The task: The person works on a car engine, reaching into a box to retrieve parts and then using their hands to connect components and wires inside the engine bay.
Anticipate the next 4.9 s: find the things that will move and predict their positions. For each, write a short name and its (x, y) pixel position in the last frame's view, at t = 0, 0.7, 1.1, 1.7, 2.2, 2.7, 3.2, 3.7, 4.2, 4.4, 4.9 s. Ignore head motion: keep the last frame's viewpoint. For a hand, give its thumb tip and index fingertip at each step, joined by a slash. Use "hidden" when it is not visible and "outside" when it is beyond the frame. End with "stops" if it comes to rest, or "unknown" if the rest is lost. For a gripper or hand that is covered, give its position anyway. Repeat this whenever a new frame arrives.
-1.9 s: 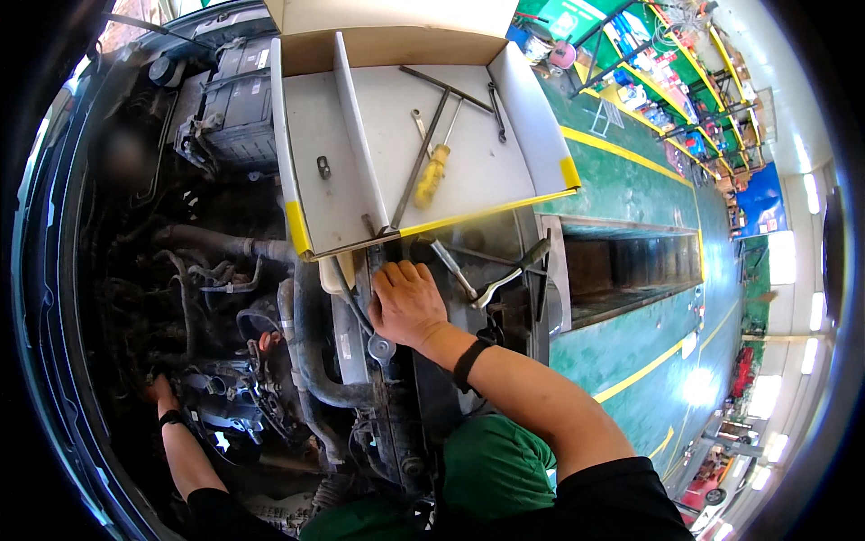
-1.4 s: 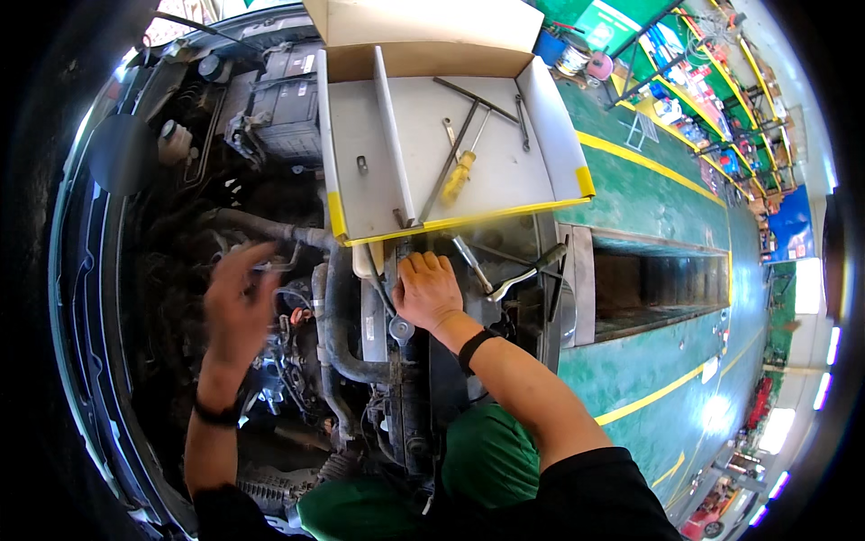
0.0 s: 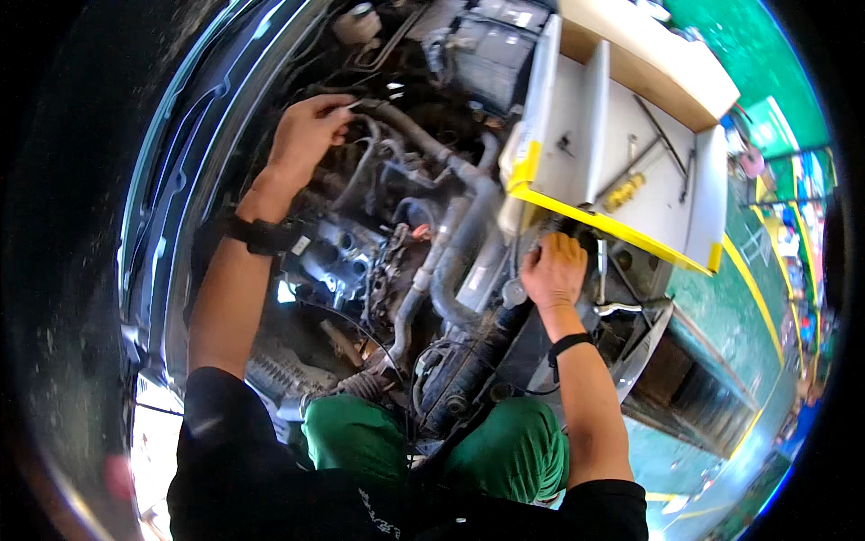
black corrugated engine wiring harness: hidden (313, 192) (313, 192) (313, 192) (307, 200) (291, 200) (326, 178) (301, 198) (314, 189) (319, 189) (332, 183)
left hand: (347, 108)/(353, 103) (278, 201)/(276, 197) (280, 197)/(283, 192) (296, 189)/(292, 187) (273, 202)/(275, 198) (246, 201)/(243, 191) (307, 217)/(304, 216) stops
right hand: (535, 249)/(545, 245) (571, 248)/(580, 242) (591, 242)/(600, 236) (479, 165)/(492, 162) (268, 194)/(265, 185) (254, 190)/(248, 182) (282, 166)/(278, 157) (268, 184)/(262, 171) (281, 173)/(276, 162) (288, 164)/(284, 152) (299, 153)/(297, 142)

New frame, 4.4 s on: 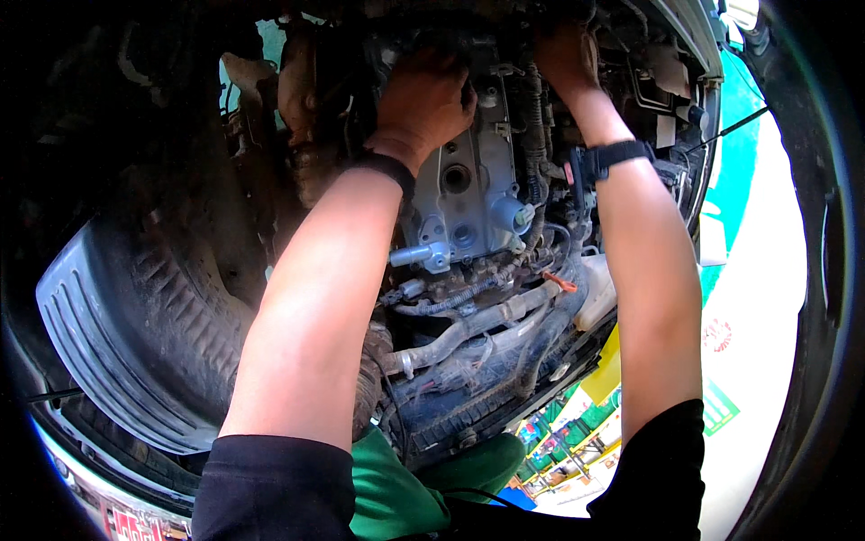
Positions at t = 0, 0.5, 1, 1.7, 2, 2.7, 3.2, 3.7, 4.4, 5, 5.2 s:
black corrugated engine wiring harness: (532, 95) (530, 99) (540, 102) (522, 100) (544, 46) (549, 35) (535, 93) (517, 85) (534, 84) (549, 81) (546, 83)
left hand: (474, 86)/(463, 71) (472, 90)/(462, 70) (475, 89)/(464, 72) (461, 87)/(453, 68) (455, 81)/(452, 61) (455, 84)/(442, 64) (457, 87)/(447, 65) (457, 86)/(444, 73) (475, 86)/(462, 76) (481, 86)/(470, 73) (480, 87)/(469, 75)
right hand: (542, 20)/(546, 2) (546, 24)/(552, 12) (563, 25)/(565, 1) (611, 97)/(608, 88) (507, 41)/(540, 28) (508, 23)/(525, 40) (576, 15)/(569, 28) (536, 32)/(535, 28) (527, 21)/(523, 10) (549, 26)/(539, 11) (547, 26)/(540, 16)

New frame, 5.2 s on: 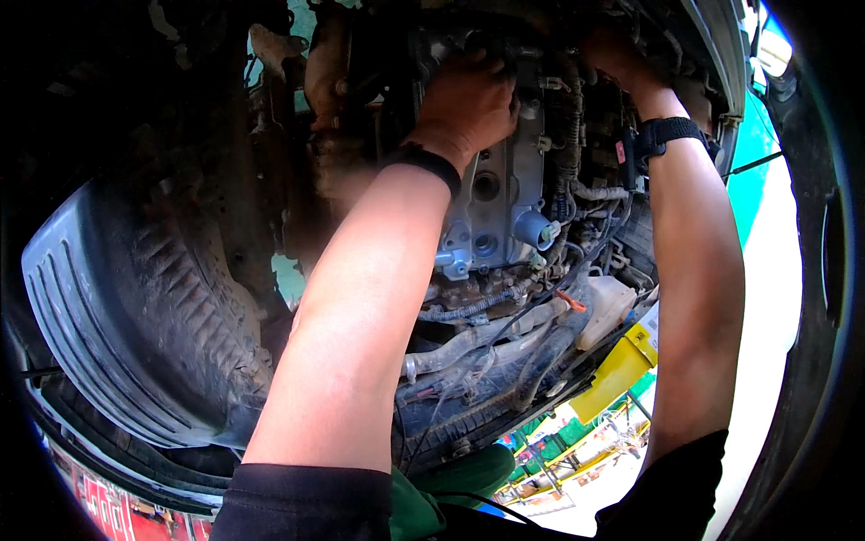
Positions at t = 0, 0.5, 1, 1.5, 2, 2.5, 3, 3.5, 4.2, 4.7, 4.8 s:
left hand: (517, 95)/(507, 82) (520, 96)/(512, 72) (517, 96)/(511, 74) (523, 95)/(514, 77) (521, 94)/(516, 75) (519, 91)/(518, 50) (546, 88)/(550, 55) (547, 81)/(557, 53) (536, 51)/(545, 41) (512, 72)/(533, 66) (525, 70)/(540, 66)
right hand: (582, 44)/(575, 33) (574, 22)/(575, 14) (563, 34)/(553, 22) (581, 38)/(570, 24) (589, 42)/(578, 25) (587, 46)/(577, 29) (587, 51)/(574, 33) (538, 23)/outside (562, 50)/(560, 39) (579, 41)/(576, 29) (579, 42)/(576, 29)

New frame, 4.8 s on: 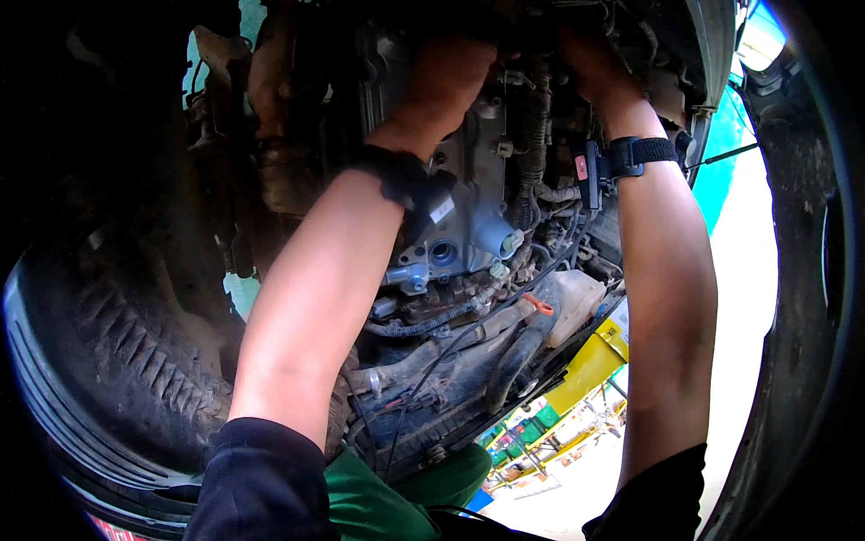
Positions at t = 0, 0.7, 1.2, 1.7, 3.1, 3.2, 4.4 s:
left hand: (476, 63)/(493, 58) (489, 93)/(514, 81) (477, 100)/(518, 80) (486, 102)/(524, 82) (491, 96)/(516, 87) stops
right hand: (537, 30)/(534, 17) (546, 27)/(539, 16) (551, 33)/(533, 20) (560, 41)/(550, 20) (583, 59)/(544, 26) (584, 58)/(546, 25) (498, 20)/outside

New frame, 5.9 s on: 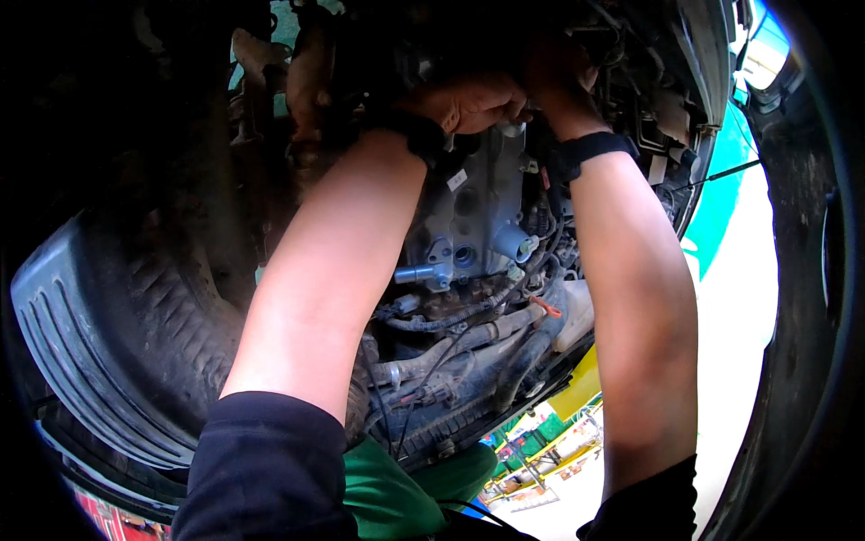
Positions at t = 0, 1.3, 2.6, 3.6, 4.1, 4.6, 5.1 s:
black corrugated engine wiring harness: hidden hidden (549, 116) (558, 120) (570, 122) (570, 122) (543, 118)
left hand: (526, 116)/(513, 112) (516, 118)/(521, 109) (517, 112)/(507, 109) (523, 112)/(523, 115) (515, 120)/(509, 117) (475, 120)/(493, 93) (457, 135)/(471, 112)
right hand: (519, 41)/(533, 30) (520, 44)/(529, 30) (522, 43)/(529, 25) (535, 52)/(536, 36) (533, 169)/(561, 154) (517, 164)/(542, 155) (539, 65)/(545, 56)

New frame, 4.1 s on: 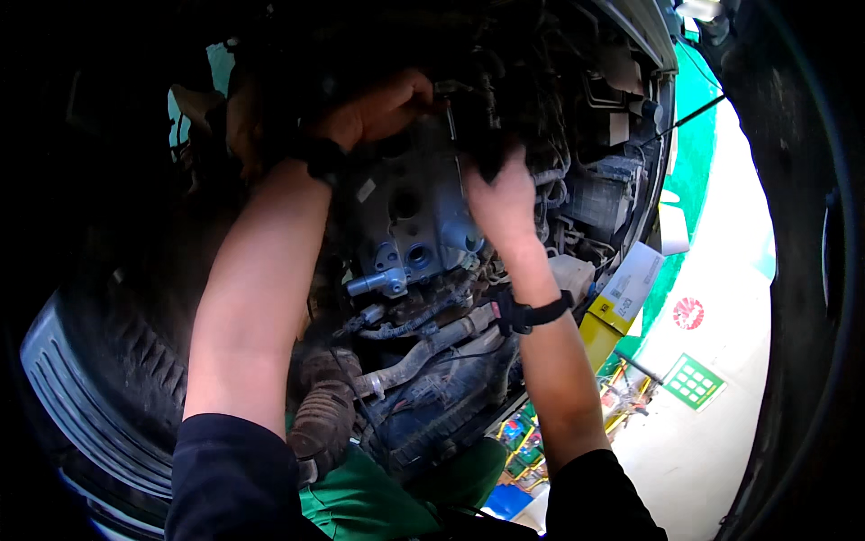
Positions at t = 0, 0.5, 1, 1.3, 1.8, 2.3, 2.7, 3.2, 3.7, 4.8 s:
black corrugated engine wiring harness: (488, 97) (488, 97) (468, 102) (465, 101) (478, 107) (484, 110) (473, 115) (489, 63) (482, 46) (464, 99)
left hand: (439, 112)/(434, 110) (397, 122)/(409, 91) (385, 141)/(396, 115) (387, 140)/(399, 111) (441, 121)/(437, 101) (438, 85)/(444, 94) (431, 85)/(443, 87) (372, 119)/(379, 88) (360, 126)/(373, 104) (378, 135)/(388, 113)
right hand: (469, 156)/(497, 134) (452, 155)/(479, 140) (457, 51)/(465, 40) (465, 34)/(459, 16) (479, 36)/(475, 16) (477, 38)/(468, 20) (469, 48)/(465, 33) (452, 55)/(461, 45) (435, 51)/(453, 38) (452, 17)/outside

